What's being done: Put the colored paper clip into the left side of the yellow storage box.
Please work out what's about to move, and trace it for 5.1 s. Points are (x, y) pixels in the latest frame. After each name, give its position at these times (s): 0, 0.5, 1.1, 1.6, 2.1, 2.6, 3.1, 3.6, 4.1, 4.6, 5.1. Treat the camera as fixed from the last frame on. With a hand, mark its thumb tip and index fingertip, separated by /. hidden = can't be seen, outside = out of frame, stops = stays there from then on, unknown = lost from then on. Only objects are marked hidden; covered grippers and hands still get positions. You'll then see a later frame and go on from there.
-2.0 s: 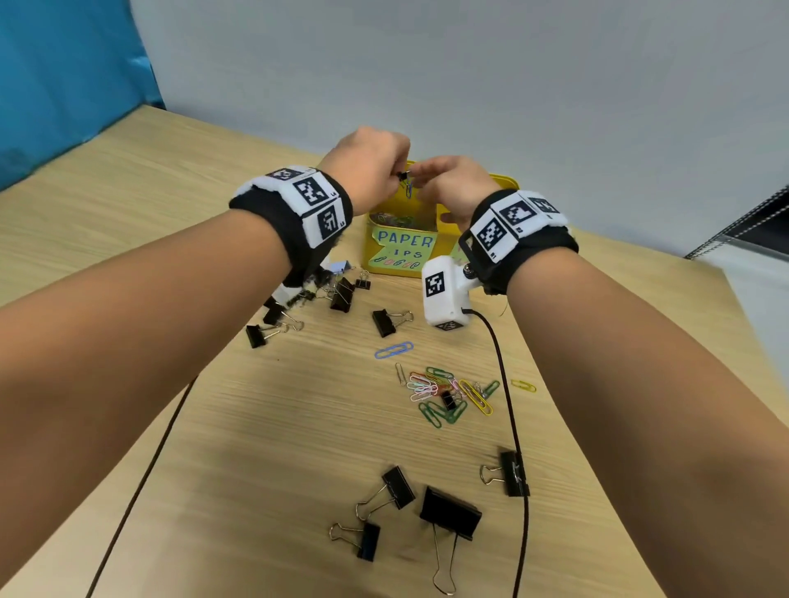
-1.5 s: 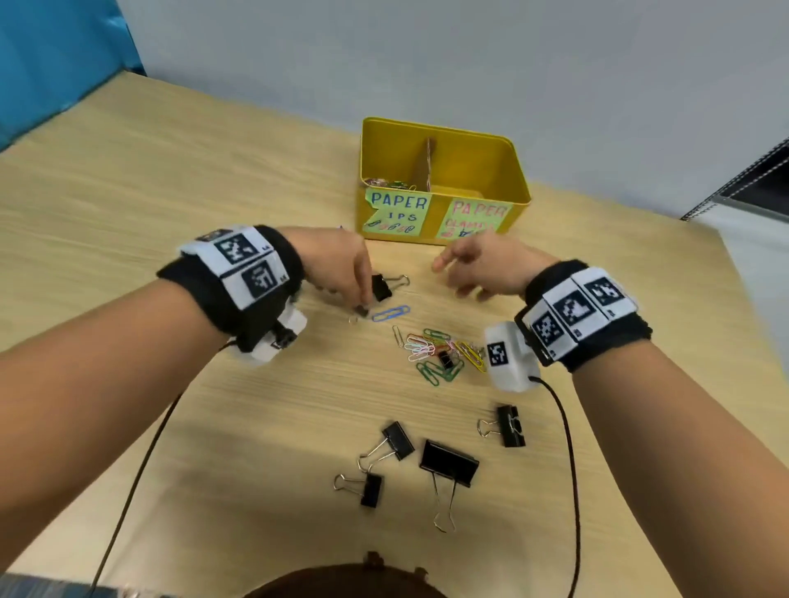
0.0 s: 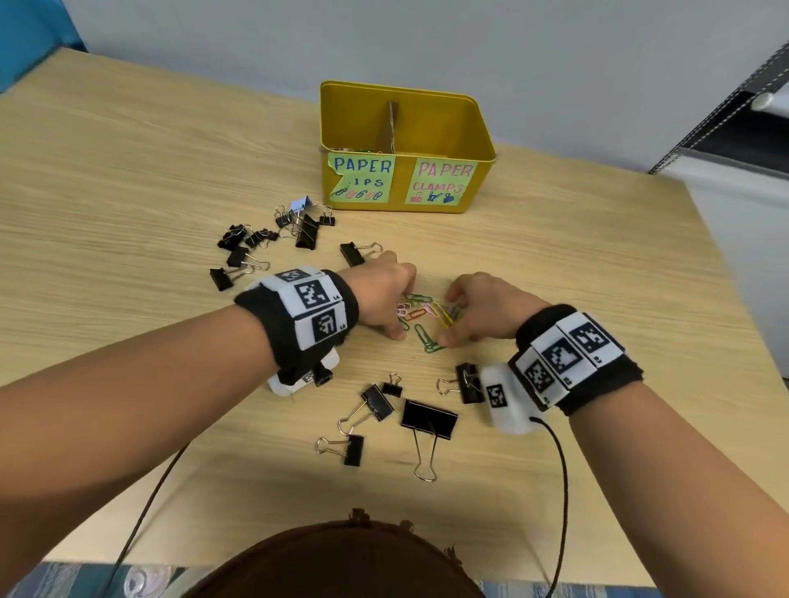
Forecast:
bunch of colored paper clips: (425, 317) (422, 322) (426, 310) (391, 107) hidden hidden hidden hidden hidden hidden hidden
few colored paper clips: hidden hidden (418, 317) (418, 317) (418, 317) (423, 318) (415, 327) (417, 332) (440, 313) (439, 344) (432, 311)
left hand: (406, 336)/(409, 290) (406, 325)/(416, 297) (387, 297)/(400, 290) (368, 115)/(367, 99) (382, 254)/(385, 252) (381, 317)/(392, 328) (410, 326)/(431, 315) (407, 326)/(409, 327) (386, 318)/(391, 327) (392, 314)/(397, 323) (389, 192)/(394, 196)
right hand: (436, 342)/(447, 299) (416, 356)/(425, 296) (431, 323)/(428, 312) (387, 95)/(397, 76) (403, 205)/(396, 204) (433, 305)/(427, 299) (424, 337)/(436, 318) (421, 320)/(420, 314) (439, 321)/(441, 320) (441, 344)/(438, 337) (430, 314)/(434, 318)

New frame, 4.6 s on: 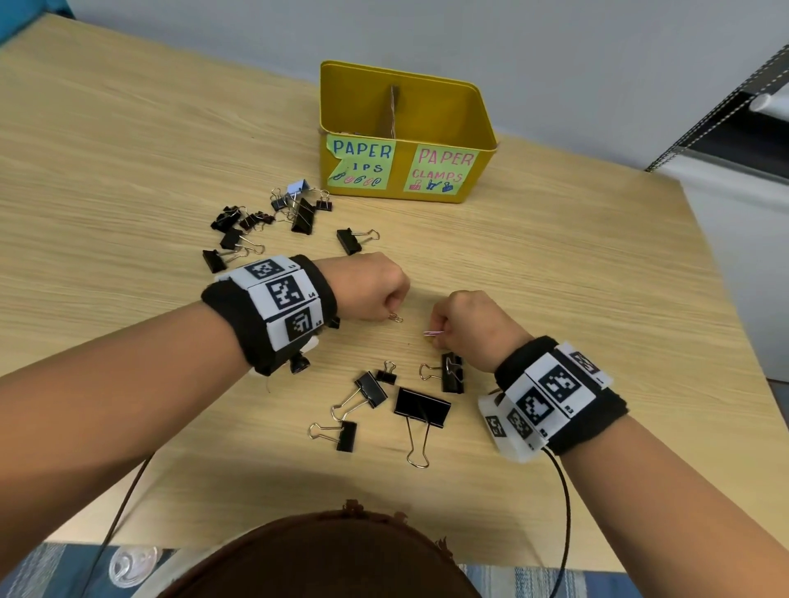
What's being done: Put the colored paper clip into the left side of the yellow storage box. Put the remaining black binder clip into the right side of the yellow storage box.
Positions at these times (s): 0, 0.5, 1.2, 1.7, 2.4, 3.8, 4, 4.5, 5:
few colored paper clips: (434, 333) (428, 300) hidden hidden hidden hidden hidden hidden hidden
small black binder clip: (334, 322) (334, 322) (334, 322) (334, 322) (365, 299) hidden hidden hidden hidden
small black binder clip: (386, 375) (386, 375) (386, 375) (386, 375) (386, 375) (400, 331) (397, 325) (409, 298) hidden
large black binder clip: (422, 407) (422, 407) (422, 407) (414, 388) (478, 140) hidden hidden hidden hidden
medium black binder clip: (370, 390) (370, 390) (370, 390) (385, 381) hidden hidden hidden hidden hidden
medium black binder clip: (345, 435) (345, 435) (345, 435) (345, 435) (345, 435) (327, 425) (326, 395) (331, 283) (443, 102)
left hand: (388, 302)/(392, 311) (389, 178)/(393, 182) (352, 363)/(378, 282) (373, 400)/(406, 360) (380, 308)/(379, 314) (320, 402)/(336, 406) (326, 379)/(337, 371) (328, 278)/(335, 280) (450, 78)/(444, 59)
right hand: (436, 333)/(433, 327) (427, 303)/(430, 307) (384, 247)/(366, 215) (412, 416)/(407, 358) (462, 143)/(466, 151) (399, 315)/(380, 312) (387, 361)/(374, 318) (404, 308)/(395, 302) (465, 103)/(453, 79)

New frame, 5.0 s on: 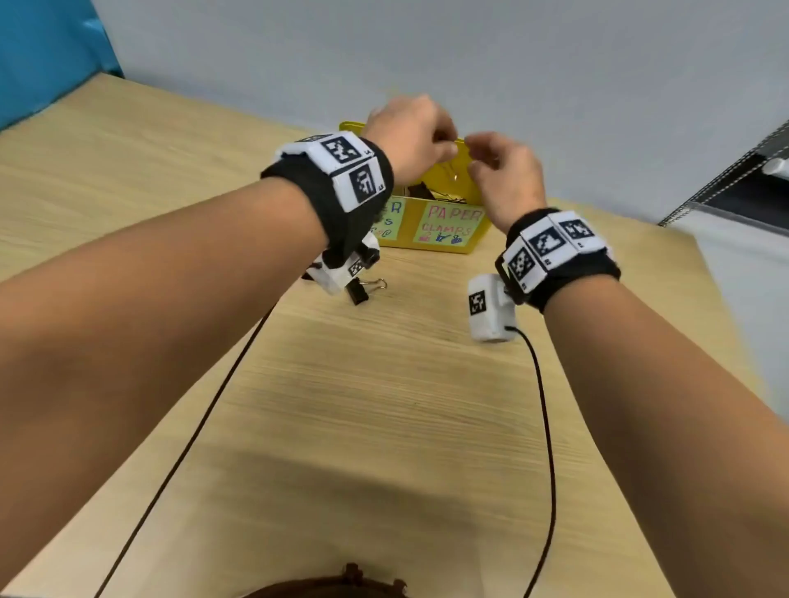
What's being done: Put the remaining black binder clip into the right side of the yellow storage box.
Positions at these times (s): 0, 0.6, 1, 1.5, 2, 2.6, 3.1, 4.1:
medium black binder clip: (357, 291) (341, 298) (295, 285) (361, 249) hidden hidden hidden hidden
bunch of black binder clips: (249, 276) (254, 273) (265, 291) (272, 281) (436, 145) hidden hidden hidden
bunch of black and blue binder clips: (311, 255) (311, 255) (291, 256) (382, 243) hidden hidden hidden hidden
small black binder clip: hidden hidden hidden (378, 299) (378, 299) (344, 314) (346, 322) (455, 173)
small black binder clip: hidden (442, 273) (442, 273) (442, 273) (442, 273) (356, 304) (359, 312) hidden
black binder clip: hidden hidden hidden (290, 318) (290, 318) (290, 318) (283, 322) (383, 203)
left hand: (459, 146)/(454, 127) (249, 337)/(260, 249) (263, 315)/(271, 279) (271, 293)/(280, 280) (423, 153)/(446, 139) (282, 277)/(292, 237) (306, 317)/(305, 303) (403, 192)/(404, 190)
right hand: (474, 165)/(463, 143) (337, 315)/(340, 283) (296, 305)/(290, 273) (359, 266)/(355, 226) (481, 216)/(462, 206) (347, 322)/(342, 306) (354, 329)/(345, 319) (467, 170)/(448, 155)

